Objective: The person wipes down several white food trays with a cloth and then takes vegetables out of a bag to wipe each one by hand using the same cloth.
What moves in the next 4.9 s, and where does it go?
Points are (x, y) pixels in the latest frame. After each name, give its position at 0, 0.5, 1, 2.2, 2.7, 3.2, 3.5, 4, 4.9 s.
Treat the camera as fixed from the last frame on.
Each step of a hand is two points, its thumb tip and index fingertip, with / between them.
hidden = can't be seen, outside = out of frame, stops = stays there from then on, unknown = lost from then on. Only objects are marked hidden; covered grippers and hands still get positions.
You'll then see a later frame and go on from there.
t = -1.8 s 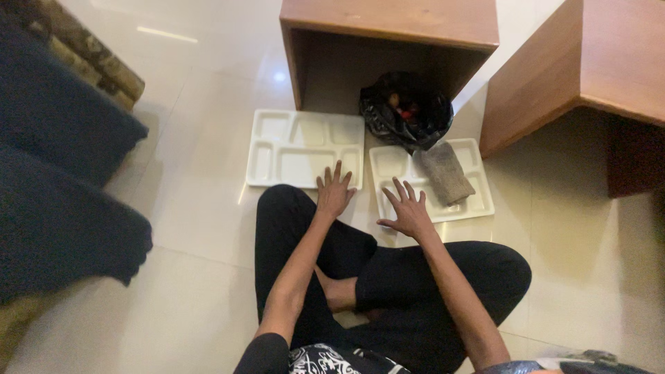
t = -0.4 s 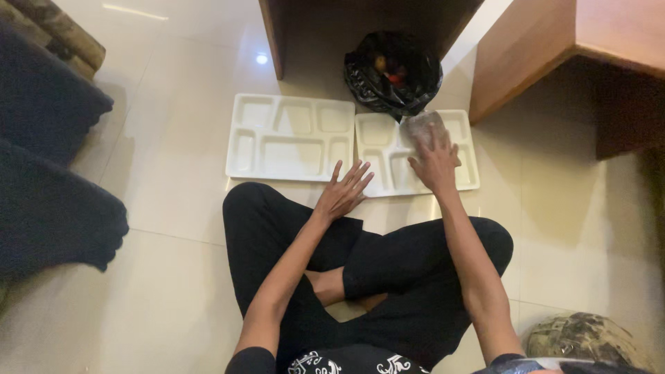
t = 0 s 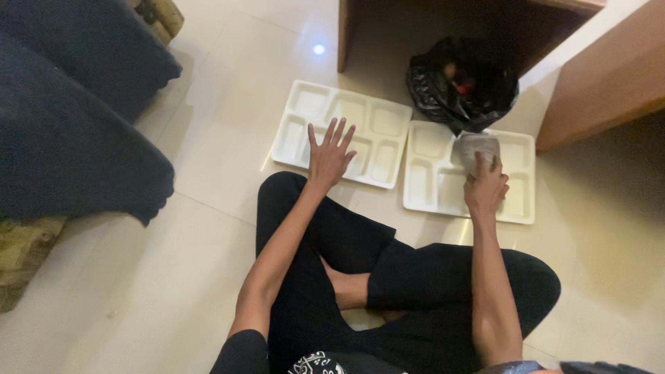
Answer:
grey-beige cloth: (479, 154) (349, 115) (317, 105) (368, 123) (380, 122) (365, 162) (426, 145) (452, 154) (439, 177)
white compartment tray: (342, 134) (341, 129) (339, 124) (356, 131) (354, 128) (349, 130) (343, 130) stops
left hand: (354, 154)/(353, 126) (289, 137)/(287, 115) (300, 128)/(285, 109) (319, 116)/(314, 95) (316, 111)/(311, 93) (311, 112)/(306, 93) (316, 110)/(327, 91) (417, 194)/(421, 165) (412, 188)/(417, 170)
right hand: (471, 178)/(477, 152) (353, 135)/(356, 111) (308, 124)/(301, 93) (373, 145)/(361, 120) (383, 128)/(378, 114) (374, 167)/(374, 146) (437, 157)/(439, 129) (443, 165)/(440, 147) (436, 194)/(441, 169)

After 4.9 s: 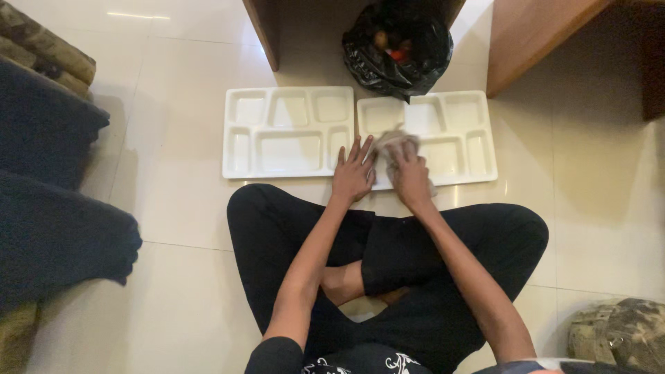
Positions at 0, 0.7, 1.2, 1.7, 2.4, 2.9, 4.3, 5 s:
grey-beige cloth: (397, 154) (392, 161) (395, 170) (430, 160) stops
black plastic bag of vegetables: (397, 50) (397, 50) (397, 50) (397, 50) (391, 50) (363, 61) (360, 66) (361, 69)
left hand: (373, 172)/(373, 152) (374, 171)/(369, 144) (365, 179)/(370, 150) (375, 183)/(371, 153) (382, 64)/(372, 13) (358, 91)/(333, 51) (349, 98)/(343, 43) (386, 64)/(375, 60)
right hand: (398, 172)/(395, 145) (391, 181)/(380, 158) (372, 163)/(376, 148) (423, 166)/(428, 149) (389, 108)/(411, 44) (388, 101)/(380, 48) (373, 92)/(378, 44) (416, 171)/(440, 121)

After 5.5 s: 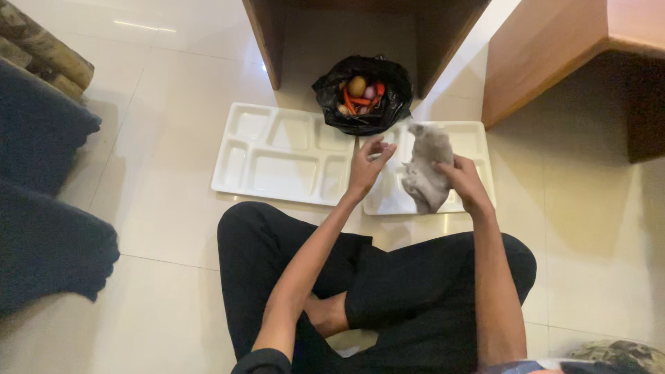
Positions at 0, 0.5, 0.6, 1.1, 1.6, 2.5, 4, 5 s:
grey-beige cloth: (428, 168) (418, 159) (419, 160) (406, 160) (439, 143) (431, 146) (367, 151) (378, 149)
large red chili pepper: (380, 90) (380, 90) (380, 90) (380, 90) (380, 90) (378, 86) hidden (352, 160)
left hand: (392, 149)/(383, 137) (417, 189)/(412, 162) (415, 186)/(415, 163) (408, 174)/(412, 186) (382, 100)/(373, 103) (373, 85)/(374, 87) (346, 160)/(358, 155) (338, 158)/(355, 158)
right hand: (437, 166)/(434, 162) (425, 153)/(423, 145) (430, 147)/(424, 143) (412, 169)/(422, 127) (455, 144)/(445, 124) (443, 153)/(462, 116) (364, 173)/(361, 146) (367, 171)/(362, 145)

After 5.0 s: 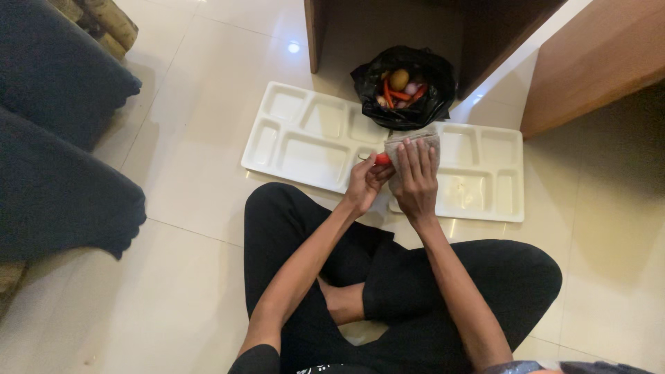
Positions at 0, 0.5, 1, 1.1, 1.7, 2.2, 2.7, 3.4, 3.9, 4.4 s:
grey-beige cloth: (414, 151) (408, 148) (415, 145) (408, 147) (413, 148) (421, 151) (406, 153) (403, 153) (398, 161) (418, 156)
right hand: (401, 172)/(401, 145) (393, 171)/(393, 151) (397, 170)/(397, 148) (391, 174)/(388, 153) (394, 173)/(394, 150) (405, 168)/(408, 143) (394, 175)/(388, 151) (391, 175)/(385, 151) (381, 186)/(378, 162) (406, 173)/(404, 148)

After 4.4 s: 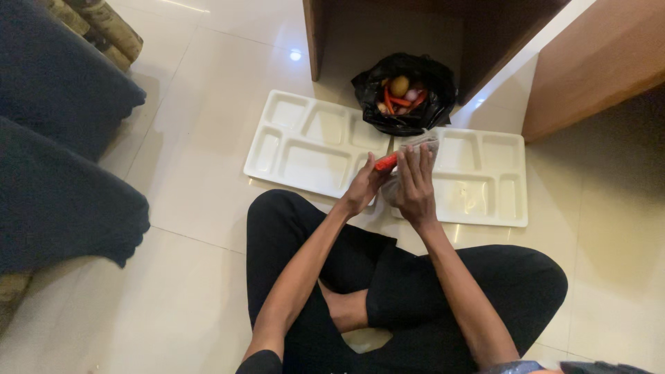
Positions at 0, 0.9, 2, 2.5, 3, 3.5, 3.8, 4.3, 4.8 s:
grey-beige cloth: (416, 159) (396, 163) (394, 164) (410, 158) (411, 155) (396, 161) (405, 158) (409, 157) (397, 161)
large red chili pepper: (387, 162) hidden hidden (381, 160) (381, 160) (373, 162) (379, 159) (380, 160) (373, 163)
left hand: (370, 154)/(398, 154) (376, 160)/(391, 151) (366, 152)/(393, 150) (365, 153)/(395, 149) (359, 151)/(391, 148) (353, 150)/(388, 151) stops
right hand: (404, 177)/(403, 151) (384, 185)/(380, 161) (383, 185)/(376, 162) (398, 178)/(392, 153) (395, 176)/(394, 149) (388, 182)/(379, 158) (399, 175)/(390, 151) (402, 176)/(394, 150) (390, 180)/(382, 157)

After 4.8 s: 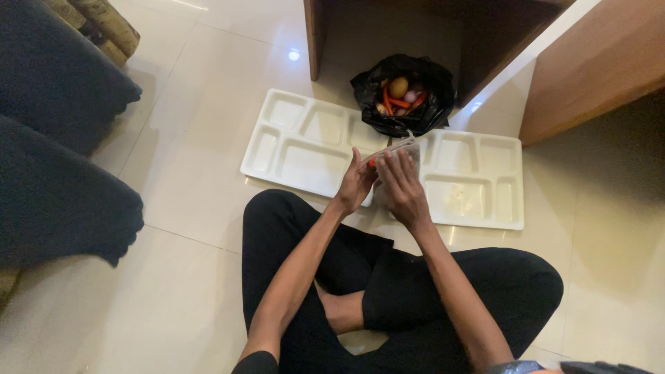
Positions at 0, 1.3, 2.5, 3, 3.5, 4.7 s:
grey-beige cloth: (397, 161) (405, 159) (389, 168) (406, 160) (402, 175) (394, 180)
large red chili pepper: (372, 163) (376, 162) hidden (382, 148) hidden hidden
left hand: (353, 149)/(391, 150) (381, 165)/(379, 149) (365, 152)/(380, 147) (377, 158)/(379, 144) (376, 165)/(386, 153) (367, 169)/(382, 160)
right hand: (390, 181)/(382, 157) (395, 178)/(392, 153) (384, 188)/(371, 164) (395, 179)/(391, 155) (384, 195)/(376, 172) (385, 197)/(376, 171)

